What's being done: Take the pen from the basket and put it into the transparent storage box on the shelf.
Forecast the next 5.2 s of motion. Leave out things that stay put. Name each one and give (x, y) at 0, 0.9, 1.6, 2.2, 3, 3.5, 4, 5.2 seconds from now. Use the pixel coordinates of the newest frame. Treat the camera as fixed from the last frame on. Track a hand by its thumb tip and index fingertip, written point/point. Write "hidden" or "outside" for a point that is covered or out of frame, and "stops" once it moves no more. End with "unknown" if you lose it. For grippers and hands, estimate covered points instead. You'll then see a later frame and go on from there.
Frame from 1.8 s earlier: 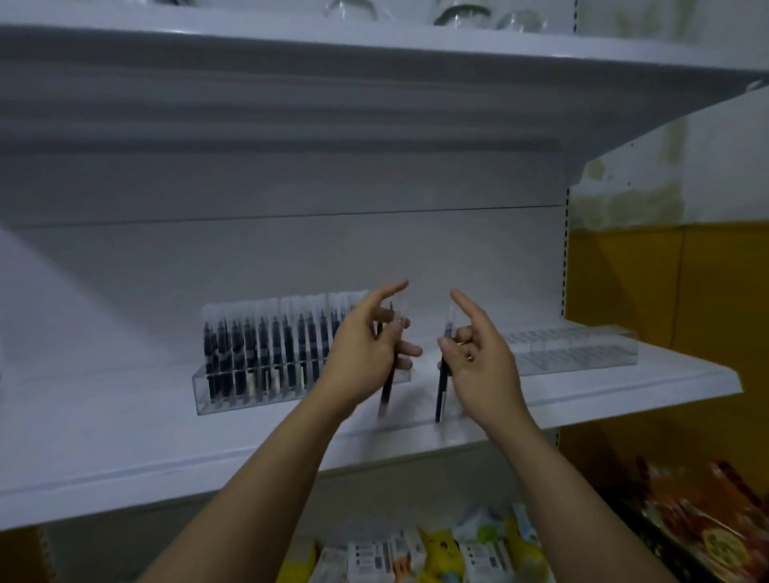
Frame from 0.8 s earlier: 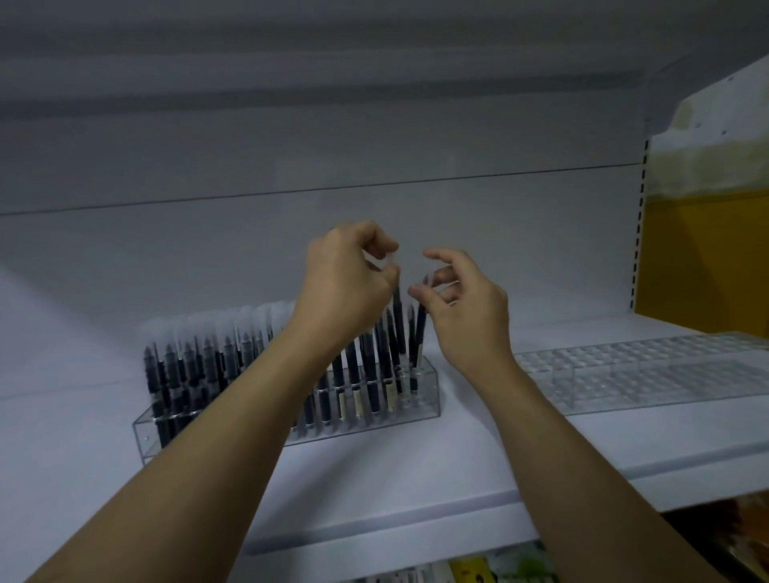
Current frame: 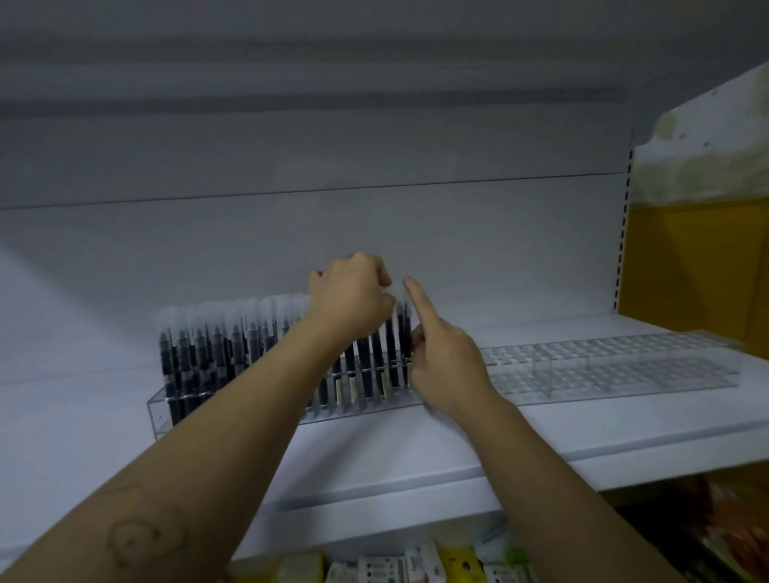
left hand: (394, 289)/(387, 275) outside/(443, 550) outside outside outside outside outside outside
right hand: (417, 357)/(408, 271) outside/(493, 502) outside outside outside outside outside outside

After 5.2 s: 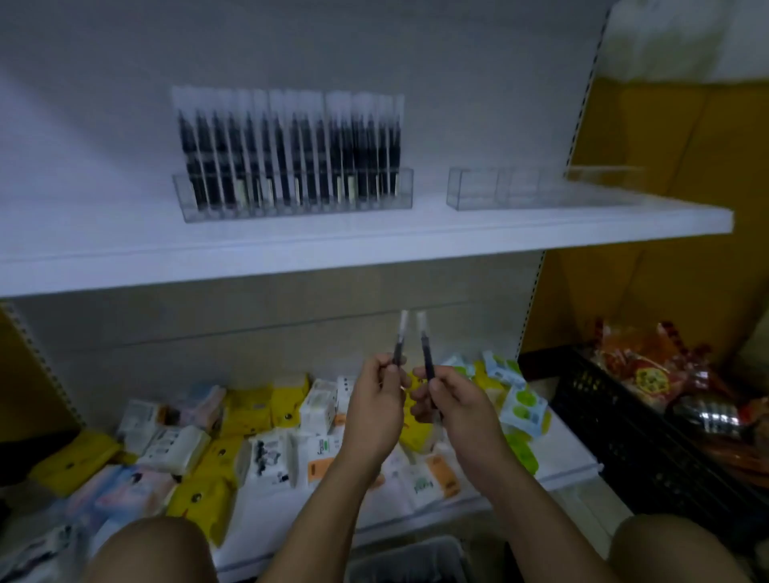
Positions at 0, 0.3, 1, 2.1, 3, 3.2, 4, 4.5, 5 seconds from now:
black pen with clear cap: (398, 358) (400, 250) (394, 94) (384, 146) hidden hidden hidden hidden hidden
black pen with clear cap: (429, 365) (440, 256) (438, 115) (397, 144) hidden hidden hidden hidden hidden
left hand: (391, 363)/(406, 369) (402, 244)/(416, 238) (399, 82)/outside (390, 125)/(387, 62) (398, 263)/(389, 209) (406, 350)/(399, 315) (403, 556)/(399, 535) outside outside
right hand: (432, 378)/(413, 373) (442, 262)/(422, 254) (428, 117)/(455, 50) (401, 148)/(394, 76) (418, 271)/(420, 211) (419, 348)/(421, 300) (431, 576)/(428, 574) outside outside

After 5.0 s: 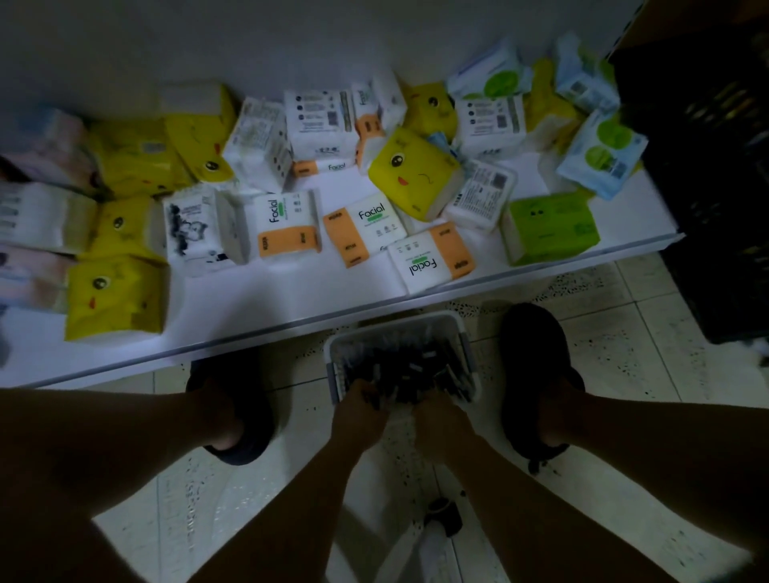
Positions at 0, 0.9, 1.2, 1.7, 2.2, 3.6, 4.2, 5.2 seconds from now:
black pen with clear cap: hidden (400, 314) (398, 263) hidden hidden hidden hidden hidden
black pen with clear cap: hidden (464, 298) (482, 224) hidden hidden hidden hidden hidden
left hand: (386, 408)/(380, 396) (397, 323)/(408, 313) (406, 265)/(410, 241) unknown
right hand: (421, 419)/(418, 408) (477, 298)/(470, 313) (504, 251)/(477, 252) unknown

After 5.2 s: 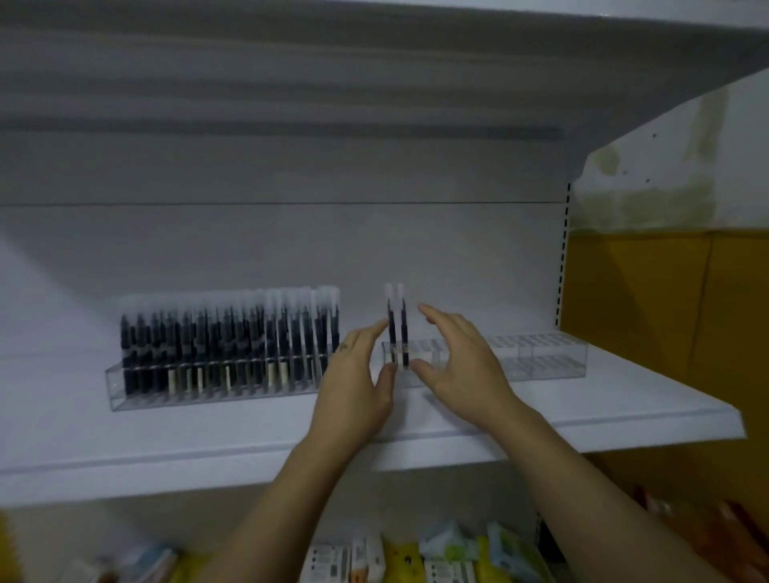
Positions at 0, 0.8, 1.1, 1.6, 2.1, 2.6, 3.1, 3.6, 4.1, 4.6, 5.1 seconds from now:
black pen with clear cap: hidden hidden hidden hidden hidden hidden hidden outside outside (397, 444) (387, 334)
black pen with clear cap: hidden hidden hidden hidden hidden hidden hidden outside outside (448, 443) (453, 342)
left hand: (393, 361)/(388, 317) outside outside outside outside outside outside outside outside (405, 441)/(411, 430) (388, 322)/(389, 312)
right hand: (410, 358)/(420, 301) outside outside outside outside outside outside outside outside (437, 468)/(421, 472) (444, 326)/(433, 320)

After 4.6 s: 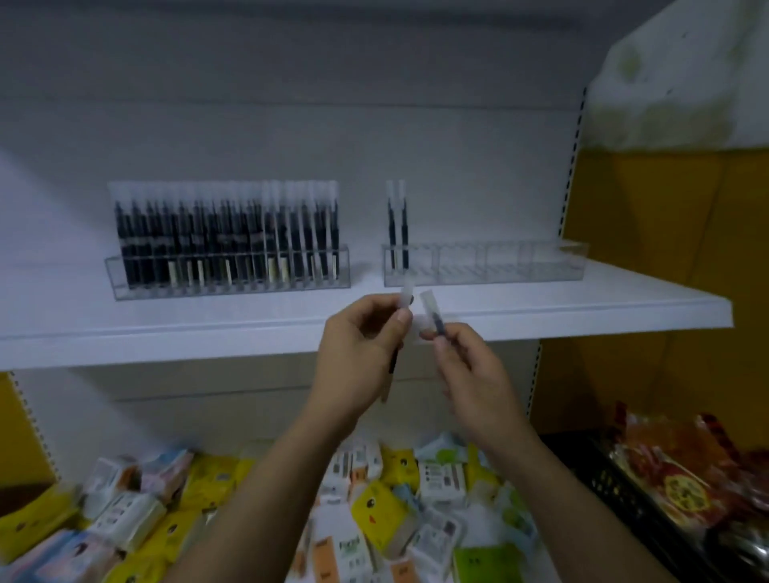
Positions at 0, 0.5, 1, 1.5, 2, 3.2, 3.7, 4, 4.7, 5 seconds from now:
black pen with clear cap: (395, 346) (390, 232) (391, 198) (393, 210) (395, 237) stops
black pen with clear cap: (445, 344) (454, 238) (428, 190) (421, 212) (408, 233) stops
left hand: (404, 310)/(410, 303) (389, 199)/(390, 190) (395, 158)/(389, 119) (397, 177)/(393, 143) (396, 215)/(402, 174) (372, 349)/(370, 328) (375, 579)/(352, 530) outside outside outside
right hand: (434, 335)/(419, 340) (446, 199)/(434, 195) (422, 160)/(445, 117) (413, 185)/(430, 145) (403, 216)/(408, 152) (406, 353)/(406, 305) (379, 579)/(383, 520) outside outside outside

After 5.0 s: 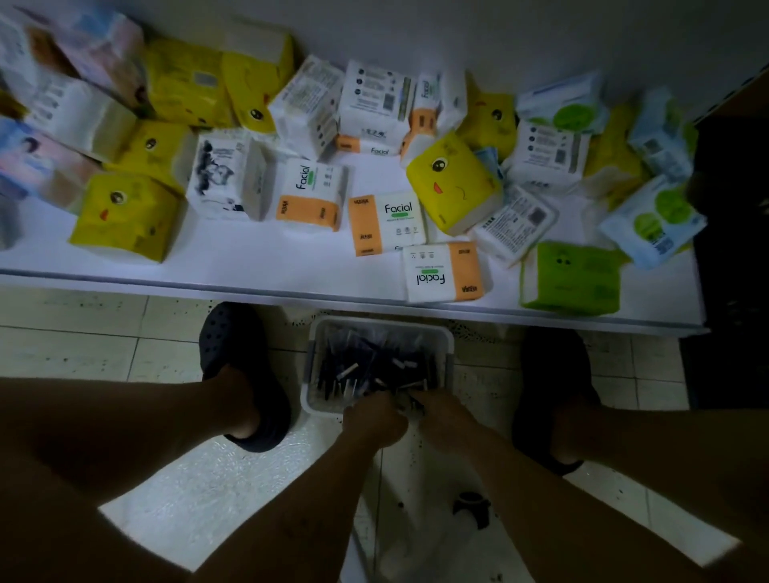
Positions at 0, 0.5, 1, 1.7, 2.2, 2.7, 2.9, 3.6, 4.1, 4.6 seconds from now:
black pen with clear cap: hidden hidden (384, 373) (541, 137) hidden hidden hidden hidden hidden hidden
black pen with clear cap: hidden hidden (437, 371) (696, 211) hidden hidden hidden hidden hidden hidden
left hand: (394, 413)/(395, 410) (365, 389)/(366, 393) (392, 395)/(409, 377) (518, 119)/outside unknown
right hand: (422, 415)/(405, 397) (421, 388)/(430, 394) (447, 378)/(430, 383) (685, 212)/(633, 234) unknown

